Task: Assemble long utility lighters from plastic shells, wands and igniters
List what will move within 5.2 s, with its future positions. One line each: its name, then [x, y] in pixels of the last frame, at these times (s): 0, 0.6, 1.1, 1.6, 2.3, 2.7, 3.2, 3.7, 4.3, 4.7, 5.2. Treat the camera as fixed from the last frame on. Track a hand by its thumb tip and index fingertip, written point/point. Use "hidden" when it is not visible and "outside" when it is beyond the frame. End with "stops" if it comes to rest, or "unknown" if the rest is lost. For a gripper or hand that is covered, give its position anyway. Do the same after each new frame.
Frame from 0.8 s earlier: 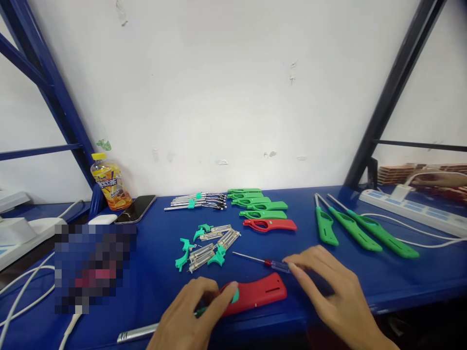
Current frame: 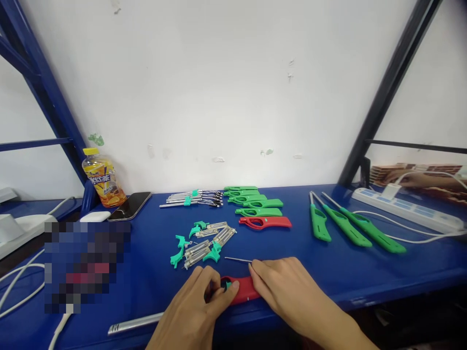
red utility lighter with metal wand: [239, 290] [239, 288] [238, 291] [238, 291] [238, 291] [238, 291] [238, 291] [251, 285] [204, 306] [227, 295] [227, 295]
small screwdriver with red and blue handle: [250, 262] [262, 261] [261, 261] [276, 238] [276, 217] [277, 217] [278, 218] [282, 238] [280, 264] [276, 264] [271, 244]
left hand: [208, 298]/[237, 294] [211, 292]/[234, 273] [236, 235]/[245, 237] [227, 236]/[229, 246] [238, 239]/[240, 239] [242, 241]/[242, 242] [246, 246]/[246, 246] [258, 266]/[266, 255] [262, 271]/[270, 274] [254, 270]/[267, 273] [250, 266]/[263, 261]
right hand: [255, 273]/[259, 289] [270, 252]/[292, 280] [271, 264]/[257, 259] [285, 239]/[282, 238] [284, 202]/[281, 202] [286, 202]/[282, 202] [282, 205]/[278, 201] [278, 224]/[268, 213] [272, 247]/[254, 235] [268, 248]/[252, 239] [268, 243]/[254, 230]

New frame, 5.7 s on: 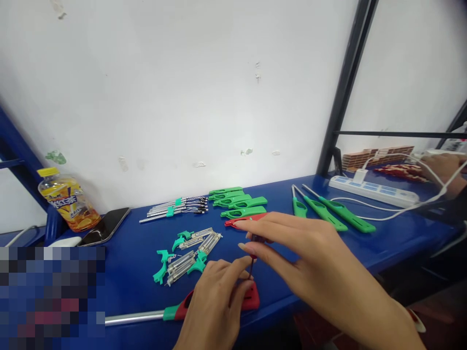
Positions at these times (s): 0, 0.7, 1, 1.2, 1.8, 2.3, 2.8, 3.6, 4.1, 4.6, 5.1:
red utility lighter with metal wand: [208, 305] [210, 304] [210, 303] [210, 303] [209, 303] [209, 303] [210, 302] [213, 291] [209, 289] stops
small screwdriver with red and blue handle: [254, 253] [255, 255] [257, 255] [257, 255] [257, 257] [255, 266] [254, 269] [252, 244] [249, 242] [249, 240] [246, 238]
left hand: [240, 276]/[254, 263] [244, 286]/[259, 274] [245, 286]/[258, 283] [245, 287]/[259, 275] [245, 291]/[260, 277] [246, 301]/[254, 301] [238, 316]/[256, 294] [245, 278]/[251, 261] [239, 281]/[249, 256] stops
right hand: [249, 242]/[232, 229] [249, 238]/[230, 224] [250, 239]/[233, 226] [249, 238]/[235, 224] [247, 243]/[233, 231] [244, 257]/[230, 247] [242, 263]/[230, 259] [244, 229]/[236, 240] [230, 233]/[244, 240] [232, 224]/[254, 230] [233, 220]/[252, 225]

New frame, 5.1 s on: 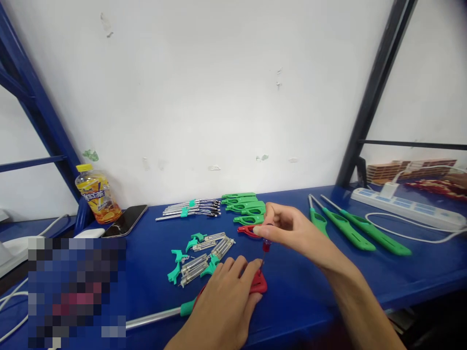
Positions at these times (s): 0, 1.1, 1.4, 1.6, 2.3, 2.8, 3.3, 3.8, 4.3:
small screwdriver with red and blue handle: [266, 247] [265, 251] [268, 250] [270, 251] [268, 248] [268, 252] [264, 253] [273, 254] [271, 252]
left hand: [255, 292]/[263, 264] [255, 289]/[263, 266] [254, 288]/[263, 264] [254, 289]/[264, 266] [254, 288]/[262, 265] [255, 289]/[264, 269] [255, 287]/[263, 275] [254, 288]/[264, 270] [254, 288]/[263, 269]
right hand: [253, 227]/[271, 234] [259, 226]/[258, 245] [260, 237]/[261, 237] [263, 244]/[271, 242] [260, 241]/[273, 233] [264, 236]/[266, 240] [265, 235]/[256, 246] [266, 246]/[264, 248] [265, 240]/[270, 239]

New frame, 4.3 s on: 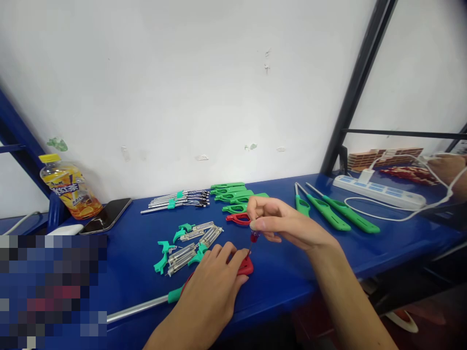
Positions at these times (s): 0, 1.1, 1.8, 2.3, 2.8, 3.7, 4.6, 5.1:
red utility lighter with metal wand: [210, 282] [210, 281] [210, 280] [227, 262] [269, 230] [236, 241] [284, 207] [289, 226]
small screwdriver with red and blue handle: [254, 237] [251, 237] [234, 221] [230, 230] [224, 229] stops
left hand: [240, 273]/[249, 255] [241, 272]/[248, 253] [242, 271]/[247, 254] [272, 311]/[307, 306] [236, 268]/[243, 235] [245, 258]/[234, 254] [249, 257]/[239, 238] [250, 259]/[246, 246]
right hand: [248, 226]/[254, 225] [244, 213]/[249, 230] [239, 226]/[237, 224] [231, 214]/[230, 234] [241, 198]/[250, 212] [215, 209]/[238, 225] [275, 182]/[280, 198] [280, 207]/[283, 204]

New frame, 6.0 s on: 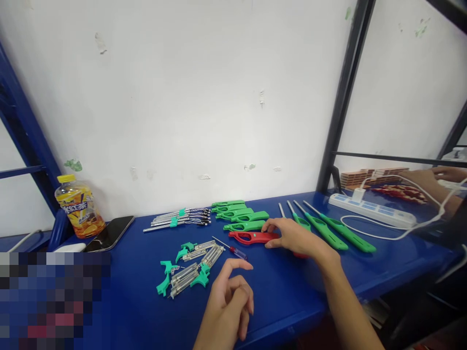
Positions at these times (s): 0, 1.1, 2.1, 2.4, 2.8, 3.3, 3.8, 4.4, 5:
red plastic lighter shell: [254, 237] [244, 260] [249, 263] [251, 263] [254, 260] [256, 259] [257, 263] stops
left hand: [255, 280]/[252, 271] [238, 258]/[234, 249] [240, 269]/[239, 253] [239, 270]/[245, 276] [240, 268]/[244, 279] [246, 260]/[244, 273] [248, 265]/[249, 285] [247, 274]/[248, 270] [244, 274]/[245, 263]
right hand: [263, 240]/[263, 233] [263, 269]/[251, 261] [263, 261]/[253, 258] [261, 254]/[254, 260] [259, 251]/[260, 263] [263, 268]/[268, 272] [263, 267]/[271, 273] [264, 276]/[272, 266] [269, 284]/[270, 264]

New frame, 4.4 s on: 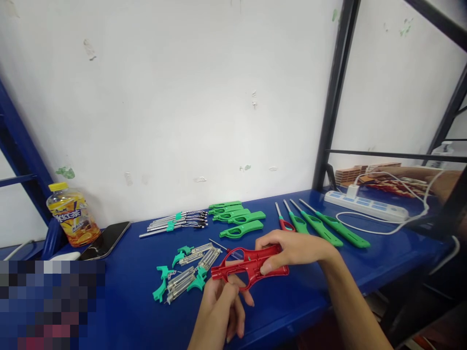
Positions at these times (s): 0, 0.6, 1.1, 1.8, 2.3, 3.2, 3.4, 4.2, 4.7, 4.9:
left hand: [242, 275]/[245, 271] [240, 276]/[242, 264] [238, 278]/[245, 265] [238, 272]/[241, 303] [239, 261]/[240, 298] [241, 259]/[237, 305] [242, 259]/[237, 308] [245, 262]/[235, 315] [243, 259]/[232, 310] [243, 259]/[231, 308]
right hand: [260, 277]/[268, 267] [264, 285]/[266, 265] [264, 287]/[268, 265] [258, 272]/[268, 260] [260, 274]/[267, 262] [260, 280]/[268, 264] [260, 281]/[268, 265] [264, 285]/[267, 267] stops

